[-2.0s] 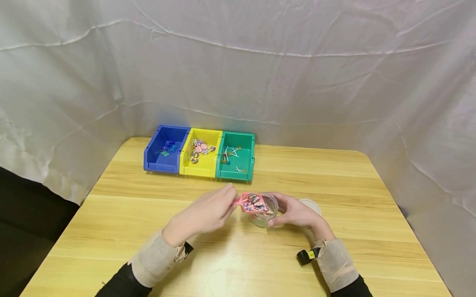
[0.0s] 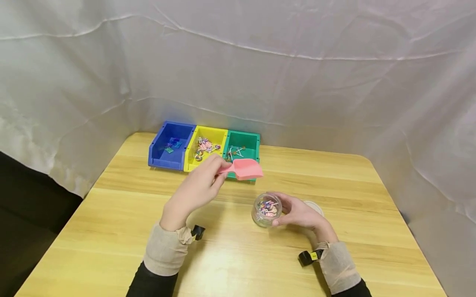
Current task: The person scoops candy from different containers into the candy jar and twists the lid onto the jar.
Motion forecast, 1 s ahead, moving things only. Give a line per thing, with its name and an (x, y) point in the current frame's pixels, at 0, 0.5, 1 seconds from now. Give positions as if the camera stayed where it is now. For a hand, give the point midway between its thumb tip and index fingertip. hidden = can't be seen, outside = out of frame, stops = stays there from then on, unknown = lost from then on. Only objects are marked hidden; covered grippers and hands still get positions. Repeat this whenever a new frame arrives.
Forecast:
pink plastic scoop: (245, 169) (235, 153) (229, 154)
left hand: (230, 171) (221, 159) (220, 162)
right hand: (271, 206) (276, 164) (266, 148)

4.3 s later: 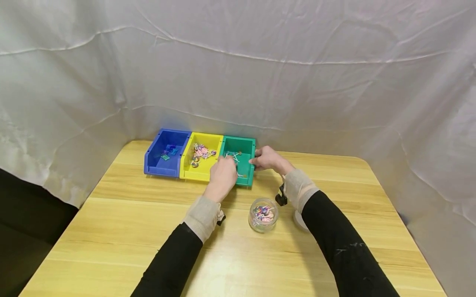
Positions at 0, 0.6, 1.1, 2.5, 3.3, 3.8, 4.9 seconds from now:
pink plastic scoop: hidden hidden hidden (235, 155) (236, 152) (237, 148) (247, 158)
bunch of colorful lollipops: (234, 157) (237, 155) (240, 155) (237, 151) (236, 150) (236, 150) (243, 160)
right hand: (251, 158) (252, 159) (251, 159) (251, 160) (251, 160) (252, 159) (270, 177)

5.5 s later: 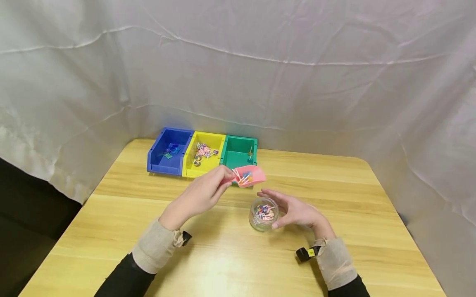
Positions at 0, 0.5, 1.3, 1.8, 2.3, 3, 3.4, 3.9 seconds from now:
pink plastic scoop: (249, 176) (252, 194) (254, 203) (254, 203) (255, 205) (254, 205) (245, 186) (212, 156)
bunch of colorful lollipops: (245, 177) (249, 195) (259, 205) (261, 208) (265, 211) stops
left hand: (234, 182) (237, 197) (241, 206) (242, 205) (245, 205) (244, 204) (230, 191) (199, 168)
right hand: (268, 207) (266, 212) (266, 212) (266, 212) (265, 212) (265, 212) (265, 211) (267, 183)

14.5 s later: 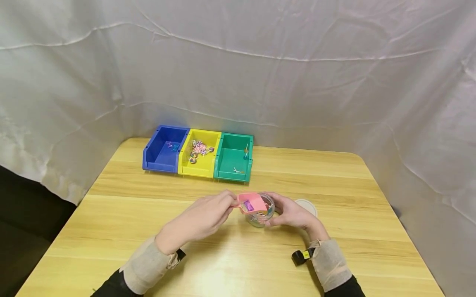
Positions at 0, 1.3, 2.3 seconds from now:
pink plastic scoop: (251, 204) (250, 202) (225, 170)
bunch of small square wrapped candies: (249, 206) (258, 215) (258, 215)
left hand: (236, 207) (240, 201) (210, 173)
right hand: (263, 209) (262, 209) (266, 185)

